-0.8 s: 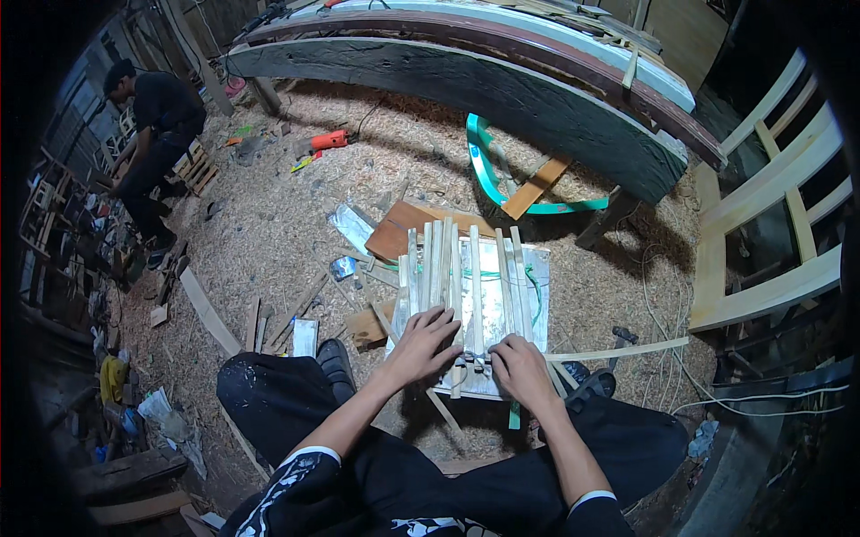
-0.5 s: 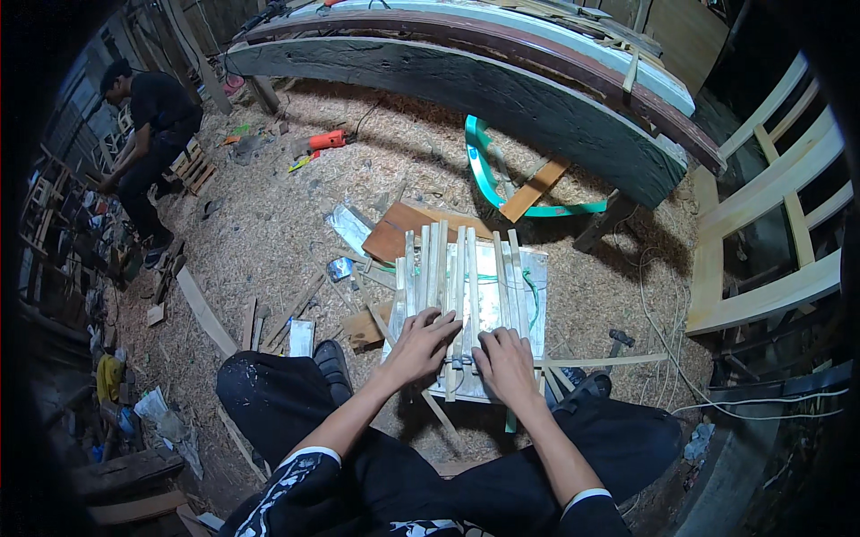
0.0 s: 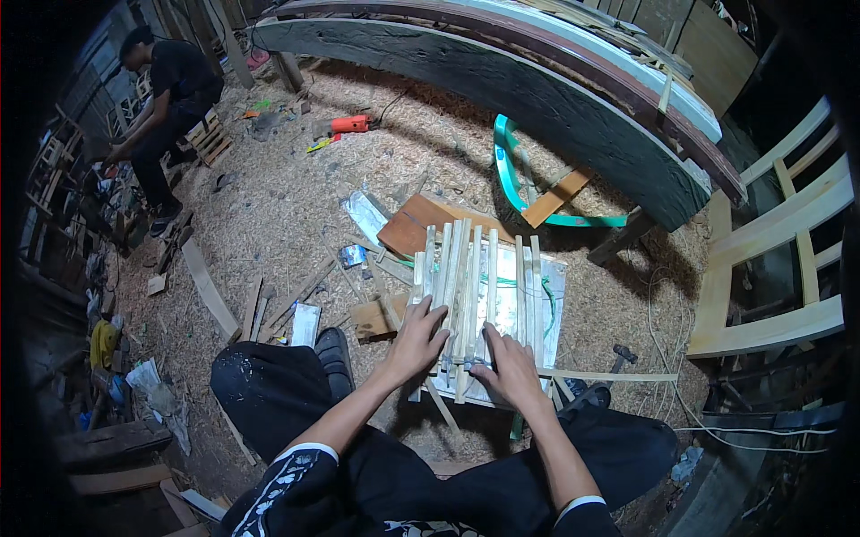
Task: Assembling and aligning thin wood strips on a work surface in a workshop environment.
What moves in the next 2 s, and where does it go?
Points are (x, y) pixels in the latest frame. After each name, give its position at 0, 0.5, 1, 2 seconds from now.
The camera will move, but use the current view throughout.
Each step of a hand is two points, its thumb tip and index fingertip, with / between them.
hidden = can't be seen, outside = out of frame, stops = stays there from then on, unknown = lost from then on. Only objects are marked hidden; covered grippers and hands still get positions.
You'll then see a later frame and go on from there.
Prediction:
bunch of thin pale wood strips: (451, 286) (465, 284) (467, 287) (464, 270)
few thin pale wood strips: (492, 295) (511, 274) (512, 296) (507, 279)
long flat wood slat: (607, 376) (635, 362) (627, 378) (629, 374)
left hand: (445, 333)/(443, 306) (456, 317)/(441, 286) (470, 332)/(462, 317) (469, 334)/(462, 323)
right hand: (475, 365)/(491, 324) (497, 347)/(509, 310) (480, 353)/(496, 334) (486, 348)/(502, 347)

